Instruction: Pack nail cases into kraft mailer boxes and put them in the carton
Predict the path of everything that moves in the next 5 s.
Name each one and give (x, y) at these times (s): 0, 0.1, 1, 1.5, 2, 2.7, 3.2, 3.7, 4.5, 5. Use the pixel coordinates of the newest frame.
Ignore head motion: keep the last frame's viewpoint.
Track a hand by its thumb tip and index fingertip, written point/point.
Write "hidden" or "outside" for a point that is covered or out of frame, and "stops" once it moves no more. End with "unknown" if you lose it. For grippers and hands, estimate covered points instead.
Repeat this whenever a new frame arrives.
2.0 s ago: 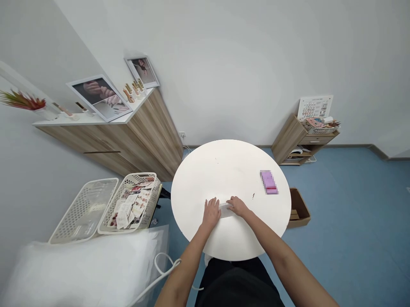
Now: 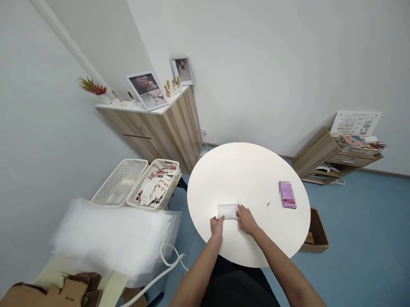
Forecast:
nail case in white bubble wrap: (227, 211) (228, 212) (234, 204) (235, 203) (233, 194) (238, 195) stops
kraft mailer box: (48, 295) (48, 295) (48, 295) (48, 295) (48, 295) (48, 295) (48, 295) outside outside outside
left hand: (221, 216)/(219, 213) (223, 212)/(223, 212) (234, 219)/(240, 211) (235, 207)/(240, 200) (237, 211)/(239, 198) (227, 215)/(227, 204) outside outside outside outside/(67, 305)
right hand: (242, 220)/(236, 216) (243, 221)/(237, 217) (247, 222)/(239, 211) (241, 206)/(237, 203) (239, 193)/(238, 188) (248, 206)/(242, 200) (173, 255)/(164, 253) outside outside (99, 268)/(97, 272)

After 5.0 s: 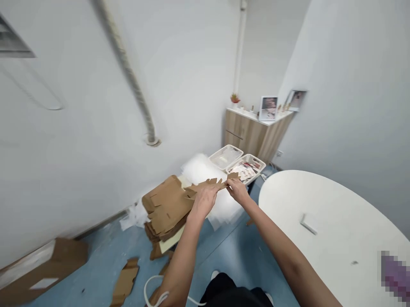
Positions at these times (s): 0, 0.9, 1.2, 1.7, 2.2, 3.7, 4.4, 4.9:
nail case in white bubble wrap: (310, 223) (310, 223) (310, 223) (315, 213) (315, 210) (340, 218) stops
kraft mailer box: (213, 184) (293, 221) (288, 215) (286, 206) (288, 206) (301, 212) (297, 211) (300, 214)
left hand: (216, 192)/(224, 188) (277, 234)/(283, 235) (275, 229)/(282, 228) (276, 219)/(282, 217) (277, 220)/(284, 220) (295, 225)/(304, 225) (292, 231)/(302, 214) (294, 231)/(301, 214)
right hand: (228, 185)/(225, 186) (302, 247)/(291, 238) (295, 239)/(287, 231) (318, 216)/(317, 216) (315, 210)/(319, 207) (315, 227)/(311, 222) (315, 227)/(311, 225) (316, 235)/(315, 243)

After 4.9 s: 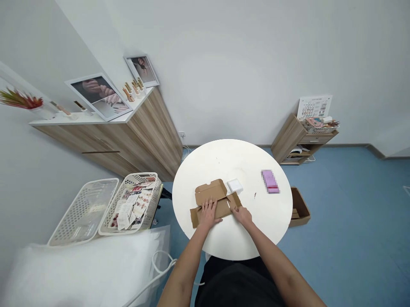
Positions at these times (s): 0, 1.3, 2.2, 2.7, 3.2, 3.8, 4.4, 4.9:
right hand: (233, 208)/(235, 215) (243, 195)/(239, 200) (230, 205)/(230, 206) (225, 219)/(222, 201) (229, 221)/(222, 200) stops

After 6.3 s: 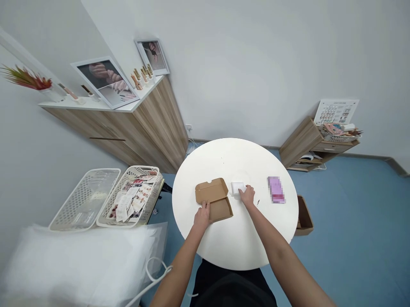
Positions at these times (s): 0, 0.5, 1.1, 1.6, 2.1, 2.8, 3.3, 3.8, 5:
nail case in white bubble wrap: (238, 188) (235, 186) (223, 207) (224, 209) (227, 207) (227, 207) hidden hidden hidden
kraft mailer box: (215, 200) (214, 198) (220, 195) (223, 195) (228, 199) (229, 204) (228, 213) (230, 209) (228, 212)
left hand: (210, 222)/(211, 202) (211, 220)/(210, 200) (219, 220)/(216, 198) (221, 220)/(220, 199) (212, 195)/(208, 190) (217, 200)/(217, 192) (216, 229)/(218, 214) (216, 217)/(217, 209) (212, 214)/(216, 205)
right hand: (240, 189)/(245, 185) (236, 188)/(238, 185) (224, 209)/(227, 201) (225, 211)/(228, 202) (245, 184)/(244, 190) (243, 198)/(238, 194) (244, 227)/(240, 211) (247, 215)/(243, 205) (243, 210)/(238, 205)

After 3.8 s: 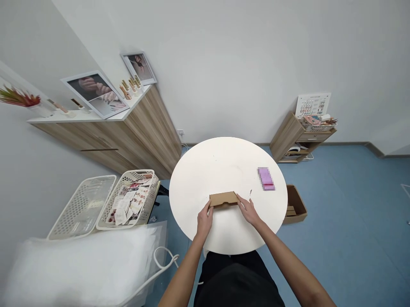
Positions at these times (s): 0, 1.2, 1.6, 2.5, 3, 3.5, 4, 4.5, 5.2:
kraft mailer box: (224, 200) (222, 202) (222, 203) (222, 203) (222, 202) (223, 202) (224, 202) (221, 202) (270, 207)
left hand: (211, 208)/(212, 201) (207, 205)/(211, 198) (207, 205)/(211, 197) (210, 206)/(212, 200) (211, 207)/(212, 202) (212, 205)/(213, 202) (212, 205)/(214, 201) (212, 207)/(214, 194) (258, 209)/(263, 203)
right hand: (239, 203)/(235, 195) (235, 199)/(231, 195) (236, 201)/(231, 200) (239, 202)/(237, 201) (238, 202)/(236, 198) (239, 199)/(238, 201) (239, 202)/(237, 202) (233, 210)/(229, 196) (288, 218)/(285, 204)

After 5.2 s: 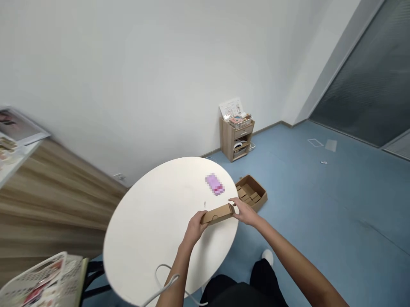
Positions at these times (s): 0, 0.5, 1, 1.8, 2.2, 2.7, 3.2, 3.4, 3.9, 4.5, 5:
kraft mailer box: (218, 214) (279, 196) (268, 174) (252, 191) (252, 190) hidden hidden hidden hidden hidden hidden
left hand: (207, 223)/(211, 214) (270, 203)/(267, 195) (262, 193)/(258, 191) (255, 196)/(251, 194) (256, 196)/(253, 194) (253, 193)/(247, 191) (254, 240)/(240, 235) (252, 268)/(237, 262) outside outside outside
right hand: (234, 215)/(228, 203) (294, 197)/(286, 191) (275, 174)/(270, 172) (254, 191)/(251, 190) (254, 190)/(251, 187) (258, 187)/(254, 188) (252, 215)/(243, 217) (243, 235)/(233, 237) (186, 295)/(182, 295) outside outside

